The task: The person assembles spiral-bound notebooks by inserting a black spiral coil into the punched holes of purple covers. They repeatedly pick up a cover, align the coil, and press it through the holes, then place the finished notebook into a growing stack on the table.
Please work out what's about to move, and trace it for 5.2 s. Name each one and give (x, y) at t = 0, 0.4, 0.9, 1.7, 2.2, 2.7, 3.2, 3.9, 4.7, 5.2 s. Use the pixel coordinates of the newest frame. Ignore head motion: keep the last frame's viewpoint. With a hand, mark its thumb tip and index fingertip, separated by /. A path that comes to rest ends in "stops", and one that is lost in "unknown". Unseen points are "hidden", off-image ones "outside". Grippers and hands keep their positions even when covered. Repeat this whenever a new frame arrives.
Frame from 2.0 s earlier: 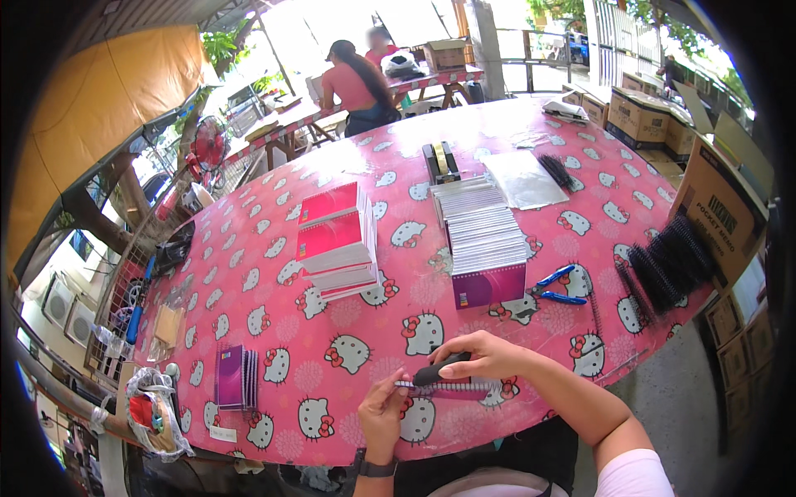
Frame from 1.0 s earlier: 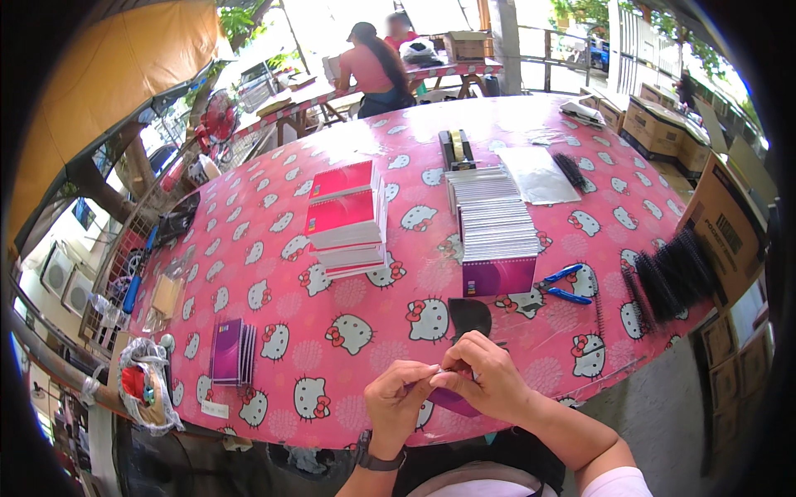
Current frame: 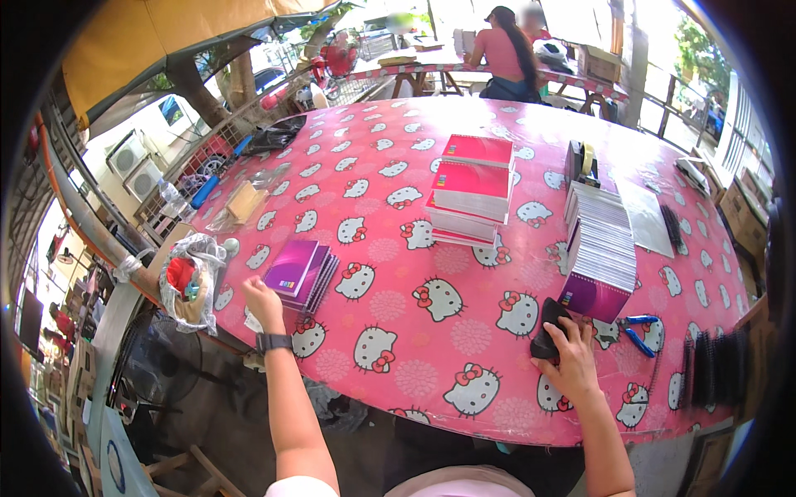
black rubber pad: (549, 331) (515, 325) (522, 327) (522, 327) (522, 327) (522, 327) (517, 327) (593, 395) (586, 366) (584, 374)
purple pocket notebook: (593, 298) (593, 298) (558, 317) (530, 376) (527, 379) (529, 382) (507, 382) (515, 394) (524, 389) (522, 396)
black spiral coil: hidden hidden hidden (648, 332) (588, 379) (575, 393) (574, 413) (574, 418) (586, 410) (581, 427)
left hand: (257, 273)/(254, 275) (314, 290)/(303, 269) (491, 333)/(475, 285) (515, 385)/(540, 375) (519, 381)/(536, 373) (530, 392)/(545, 373) (548, 406)/(548, 393) (529, 406)/(530, 394) (541, 407)/(548, 391) (542, 417)/(546, 401)
right hand: (539, 362)/(550, 327) (514, 347)/(519, 320) (564, 323)/(572, 319) (640, 330)/(642, 329) (586, 374)/(585, 361) (568, 391)/(566, 364) (524, 358)/(510, 313) (600, 419)/(568, 387) (563, 395)/(581, 353) (570, 398)/(580, 362)

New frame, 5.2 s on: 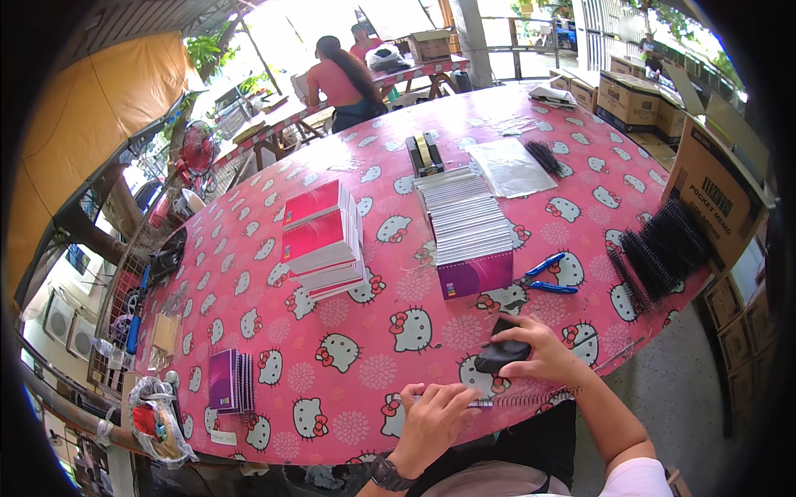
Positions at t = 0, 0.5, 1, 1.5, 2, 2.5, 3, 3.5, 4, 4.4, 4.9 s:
black rubber pad: (502, 350) (487, 379) (479, 370) (460, 368) (449, 361) (433, 364) (459, 337) stops
purple pocket notebook: (448, 401) (437, 397) (444, 397) (439, 391) (436, 384) (439, 375) (436, 379) (441, 391) (406, 402) (393, 410) (239, 398)
black spiral coil: (525, 399) (503, 401) (494, 400) (467, 392) (452, 385) (443, 374) (435, 378) (441, 389) (413, 394) (401, 400) (234, 390)
left hand: (479, 409)/(473, 395) (458, 404)/(454, 393) (460, 405)/(437, 358) (418, 394)/(411, 379) (404, 387)/(396, 367) (400, 386)/(395, 363) (417, 386)/(413, 370) (418, 392)/(414, 382) (427, 396)/(420, 383) (415, 397)/(409, 390) (210, 350)/(219, 361)
right hand: (501, 379)/(496, 341) (492, 396)/(477, 380) (476, 388)/(472, 373) (460, 374)/(454, 366) (444, 366)/(441, 360) (435, 365)/(431, 359) (431, 395)/(425, 368) (420, 401)/(432, 380) (423, 399)/(424, 385) (410, 401)/(406, 392) (424, 387)/(418, 351)

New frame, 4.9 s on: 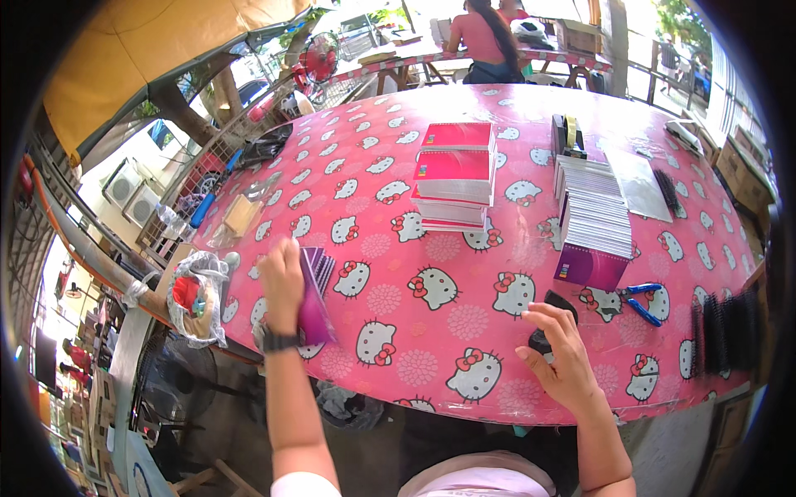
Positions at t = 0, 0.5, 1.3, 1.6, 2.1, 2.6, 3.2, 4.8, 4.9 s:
black rubber pad: (551, 321) (551, 321) (551, 321) (551, 321) (568, 307) (662, 264) (662, 264) (662, 264) (656, 269)
purple pocket notebook: (311, 302) (293, 273) stops
purple pocket notebook: (591, 268) (591, 268) (591, 268) (595, 269) (554, 244) (570, 317) (565, 309) (543, 319) (546, 318)
black spiral coil: (302, 292) (305, 276) hidden hidden hidden hidden hidden hidden hidden
black spiral coil: hidden hidden hidden hidden hidden hidden (712, 309) (611, 340) (614, 341)
left hand: (293, 242)/(297, 258) (318, 269)/(274, 235) (480, 261)/(485, 246) (590, 262)/(596, 249) (540, 245)/(543, 233) (551, 317)/(580, 310) (553, 313)/(580, 300) (583, 340)/(583, 326) (585, 341)/(584, 326)
right hand: (516, 354)/(527, 315) (557, 367)/(561, 346) (601, 344)/(603, 333) (593, 346)/(596, 335) (550, 349)/(553, 320) (664, 299)/(676, 287) (710, 311)/(713, 305) (634, 292)/(638, 262) (643, 280)/(650, 250)

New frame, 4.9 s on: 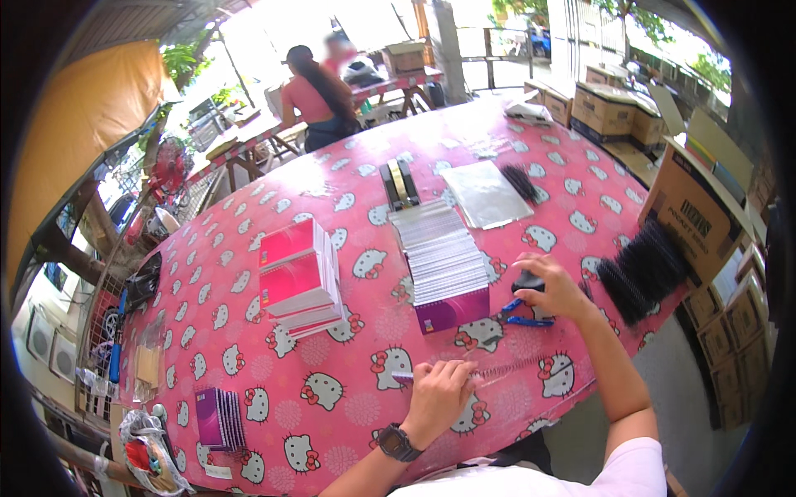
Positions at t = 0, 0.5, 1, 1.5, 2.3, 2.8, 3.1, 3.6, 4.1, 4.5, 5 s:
black rubber pad: (529, 281) (522, 269) (487, 369) (486, 360) (473, 364) (458, 369) (453, 361) (452, 363) (470, 353) stops
purple pocket notebook: (432, 378) (436, 375) (440, 388) (441, 382) (439, 383) (441, 382) (445, 382) (447, 382) (440, 380) (441, 396) (420, 402)
black spiral coil: (507, 368) (511, 366) (503, 393) (498, 385) (483, 380) (471, 385) (470, 382) (455, 379) (446, 373) (443, 378) (428, 381)
left hand: (478, 380)/(471, 369) (480, 382)/(470, 372) (455, 391)/(443, 386) (457, 387)/(448, 377) (425, 379)/(416, 366) (423, 378)/(419, 363) (426, 378)/(423, 359) (425, 378)/(422, 357) (434, 378)/(433, 363) (433, 380)/(431, 370) (433, 382)/(427, 372)
right hand: (521, 293)/(517, 263) (519, 288)/(526, 260) (495, 368)/(476, 365) (503, 361)/(480, 355) (487, 363)/(464, 362) (471, 369)/(454, 364) (454, 359)/(453, 355) (456, 366)/(448, 355) (444, 381)/(442, 364) (438, 387)/(443, 369) (435, 380)/(435, 376)

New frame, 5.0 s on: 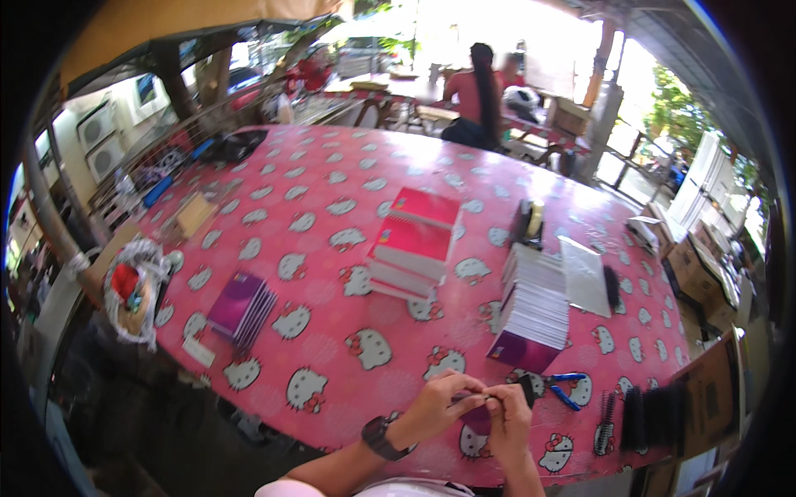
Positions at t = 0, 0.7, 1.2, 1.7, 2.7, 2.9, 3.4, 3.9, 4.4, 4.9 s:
black rubber pad: (522, 390) (522, 390) (522, 390) (531, 385) (576, 375) stops
purple pocket notebook: (476, 410) (217, 287) (230, 301) stops
purple pocket notebook: (522, 353) (522, 353) (518, 350) (461, 393) (473, 392) (487, 393) stops
black spiral coil: (479, 396) (232, 297) (245, 304) hidden hidden hidden hidden hidden hidden hidden
black spiral coil: hidden hidden hidden hidden hidden hidden (607, 402) (541, 407) (535, 414) (534, 426)
left hand: (481, 400)/(480, 388) (188, 295)/(187, 296) (244, 315)/(236, 303) (450, 388)/(449, 353) (462, 392)/(465, 377) (481, 384)/(496, 366) (490, 399)/(509, 394) (491, 402)/(510, 396) (497, 400)/(511, 397) (511, 416)/(514, 409)
right hand: (488, 398)/(489, 395) (524, 419)/(529, 404) (534, 355)/(540, 337) (478, 403)/(485, 390) (499, 386)/(501, 382) (498, 383)/(500, 380) (596, 404)/(601, 403) (531, 411)/(533, 398) (523, 415)/(526, 404) (532, 405)/(544, 379)

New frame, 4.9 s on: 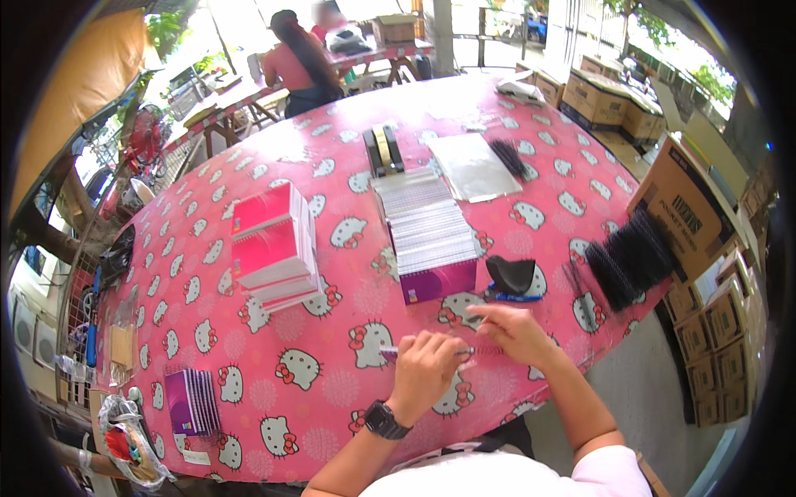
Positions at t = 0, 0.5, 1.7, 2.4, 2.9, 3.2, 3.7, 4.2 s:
black rubber pad: (511, 273) (505, 269) (472, 356) (459, 358) (447, 353) (447, 353) (433, 352) (465, 340)
purple pocket notebook: (425, 354) (424, 355) (425, 361) (419, 361) (425, 360) (434, 366) (433, 369) (442, 365)
black spiral coil: (495, 352) (502, 360) (491, 372) (483, 374) (472, 365) (460, 370) (445, 376) (443, 359)
left hand: (463, 355)/(461, 348) (469, 366)/(468, 352) (445, 369)/(435, 355) (442, 370)/(438, 333) (396, 357)/(392, 340) (398, 356)/(398, 341) stops
right hand: (481, 330)/(477, 299) (493, 280)/(512, 259) (489, 349)/(464, 351) (468, 359)/(451, 354) (458, 348)/(438, 347) (449, 349)/(436, 342) (438, 353)/(429, 345) (459, 357)/(461, 327)

